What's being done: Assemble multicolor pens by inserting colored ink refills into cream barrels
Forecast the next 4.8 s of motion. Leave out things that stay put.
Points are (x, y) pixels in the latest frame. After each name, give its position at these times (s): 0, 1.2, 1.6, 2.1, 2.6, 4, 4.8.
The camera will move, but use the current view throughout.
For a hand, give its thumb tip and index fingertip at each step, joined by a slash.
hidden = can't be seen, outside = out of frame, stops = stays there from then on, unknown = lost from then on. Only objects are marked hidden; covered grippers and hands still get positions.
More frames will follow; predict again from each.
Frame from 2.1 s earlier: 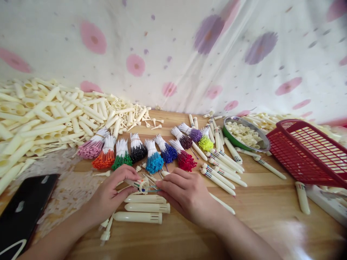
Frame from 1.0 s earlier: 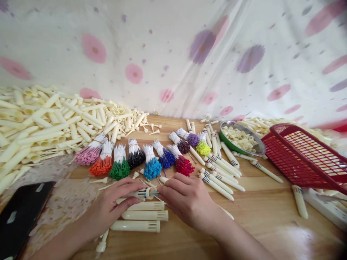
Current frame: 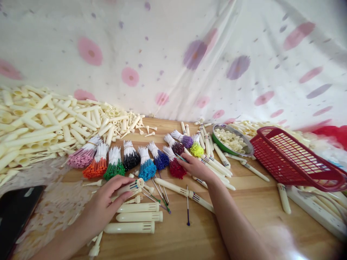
cream slotted pen barrel: (128, 188) (129, 189) (129, 188) (129, 187) (133, 192) (135, 199) (132, 199)
thin teal pick tool: (183, 159) (186, 156) (191, 161) (189, 167) (185, 177) hidden hidden
red-tipped ink refill: hidden hidden hidden (190, 162) (193, 194) (161, 193) (144, 197)
left hand: (132, 189)/(135, 181) (133, 190)/(136, 183) (132, 190)/(136, 182) (131, 189)/(135, 181) (131, 196)/(142, 183) (136, 205)/(146, 189) (132, 202)/(140, 192)
right hand: (177, 159)/(182, 165) (180, 157)/(183, 162) (186, 161)/(190, 167) (190, 165)/(184, 165) (175, 185)/(188, 190) (159, 194)/(170, 199) (167, 184)/(166, 187)

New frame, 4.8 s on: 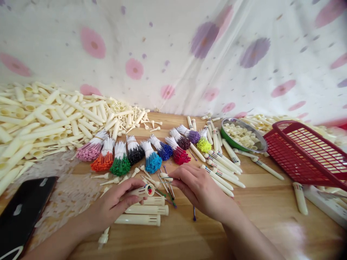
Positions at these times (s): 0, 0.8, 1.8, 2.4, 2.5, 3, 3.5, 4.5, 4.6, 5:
cream slotted pen barrel: (138, 192) (139, 202) (140, 194) (139, 195) (139, 194) (138, 193) (138, 187) stops
left hand: (137, 195)/(146, 186) (142, 199)/(154, 203) (140, 199)/(149, 188) (140, 198)/(148, 188) (140, 198)/(148, 188) (141, 195)/(148, 186) (140, 189)/(144, 181) (140, 187)/(143, 179) stops
right hand: (172, 180)/(172, 182) (171, 189)/(167, 188) (170, 192)/(167, 193) (170, 191)/(167, 194) (169, 192)/(167, 195) (167, 194)/(166, 197) (193, 148)/(197, 152) (184, 138)/(189, 142) (185, 138)/(190, 143) (187, 140)/(188, 146)

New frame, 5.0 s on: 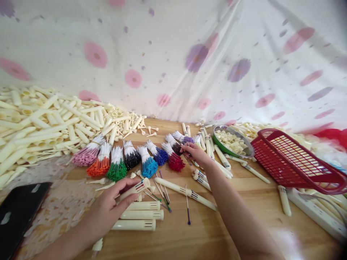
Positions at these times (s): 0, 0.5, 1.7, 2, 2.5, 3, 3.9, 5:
thin teal pick tool: hidden hidden hidden hidden hidden (183, 182) (172, 193) (168, 185)
brown-tipped ink refill: hidden hidden hidden hidden (185, 149) (192, 197) (160, 188) hidden
left hand: (137, 192)/(140, 183) (135, 191)/(138, 183) (135, 192)/(139, 183) (136, 193)/(140, 184) (136, 192)/(140, 183) (133, 191)/(140, 180) (137, 194)/(145, 184) (139, 197)/(148, 184)
right hand: (182, 146)/(183, 151) (178, 142)/(182, 144) (174, 148)/(175, 145) (175, 148)/(175, 150) (180, 155)/(176, 156) (182, 181)/(180, 187) (177, 189)/(177, 197) (157, 187)/(157, 198)

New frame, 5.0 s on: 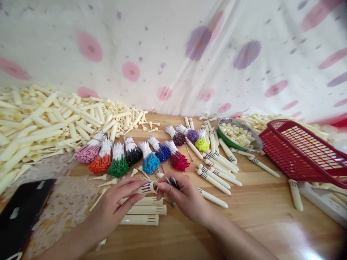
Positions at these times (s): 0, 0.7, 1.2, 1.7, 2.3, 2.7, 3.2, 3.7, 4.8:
cream slotted pen barrel: (140, 189) (136, 188) (131, 183) (132, 182) (133, 183) (134, 184) (133, 186) (139, 187) (141, 192)
thin teal pick tool: (169, 181) (166, 178) (168, 192) (160, 181) (155, 186) (155, 187) (153, 188) (158, 189) hidden
left hand: (140, 193)/(149, 180) (136, 190)/(141, 182) (130, 183)/(135, 181) (130, 183)/(135, 180) (130, 184)/(136, 181) (132, 186)/(138, 180) (133, 184)/(138, 183) (138, 191)/(145, 179) (140, 195)/(150, 182)
right hand: (157, 183)/(158, 194) (170, 183)/(163, 181) (164, 196)/(159, 184) (162, 180)/(160, 181) (155, 187)/(158, 189) (158, 189)/(160, 192) (157, 191)/(160, 192) (162, 188)/(165, 193) (162, 192)/(167, 198)

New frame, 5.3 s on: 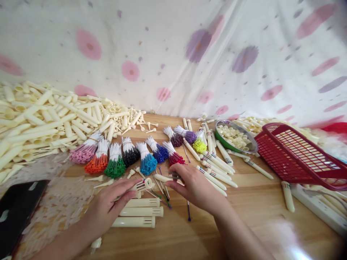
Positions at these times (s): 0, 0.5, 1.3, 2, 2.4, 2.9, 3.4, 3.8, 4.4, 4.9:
thin teal pick tool: hidden (194, 143) hidden hidden hidden hidden (196, 179) stops
bundle of purple refills: (187, 134) (187, 134) (187, 134) (184, 133) (194, 125) (194, 149) stops
bundle of dark brown refills: (174, 137) (174, 137) (172, 134) (182, 151) stops
right hand: (167, 181)/(170, 178) (187, 141)/(189, 147) (174, 138)/(176, 131) (186, 135)/(188, 130) (193, 127)/(197, 126) (202, 143)/(201, 144) (197, 155)/(200, 156) (197, 153)/(195, 152) (194, 153)/(197, 157) (198, 151)/(200, 158)

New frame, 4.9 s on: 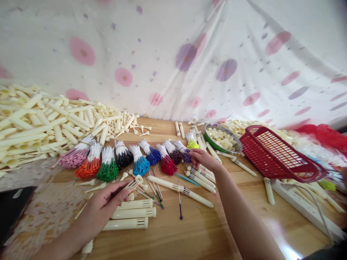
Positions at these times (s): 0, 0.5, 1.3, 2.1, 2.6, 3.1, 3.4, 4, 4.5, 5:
cream slotted pen barrel: (127, 189) (127, 188) (128, 190) (133, 197) (134, 198) (136, 199) (136, 196) (136, 194) (136, 192) (137, 196)
purple-tipped ink refill: hidden (184, 153) (164, 187) (157, 196) (157, 195) hidden hidden hidden hidden hidden
left hand: (130, 188)/(134, 179) (130, 188)/(133, 180) (127, 192)/(136, 181) (134, 201)/(142, 189) (133, 201)/(144, 190) (135, 202)/(146, 191) (134, 199)/(145, 188) (134, 198)/(143, 186) (134, 197)/(142, 185) (136, 201)/(146, 189)
right hand: (189, 153)/(191, 159) (187, 156)/(190, 161) (175, 187)/(183, 194) (168, 193)/(173, 200) (170, 191)/(170, 199) (163, 194)/(167, 201) (154, 190)/(152, 195) (152, 187)/(153, 193) (153, 188)/(150, 190) (152, 193)/(150, 195)

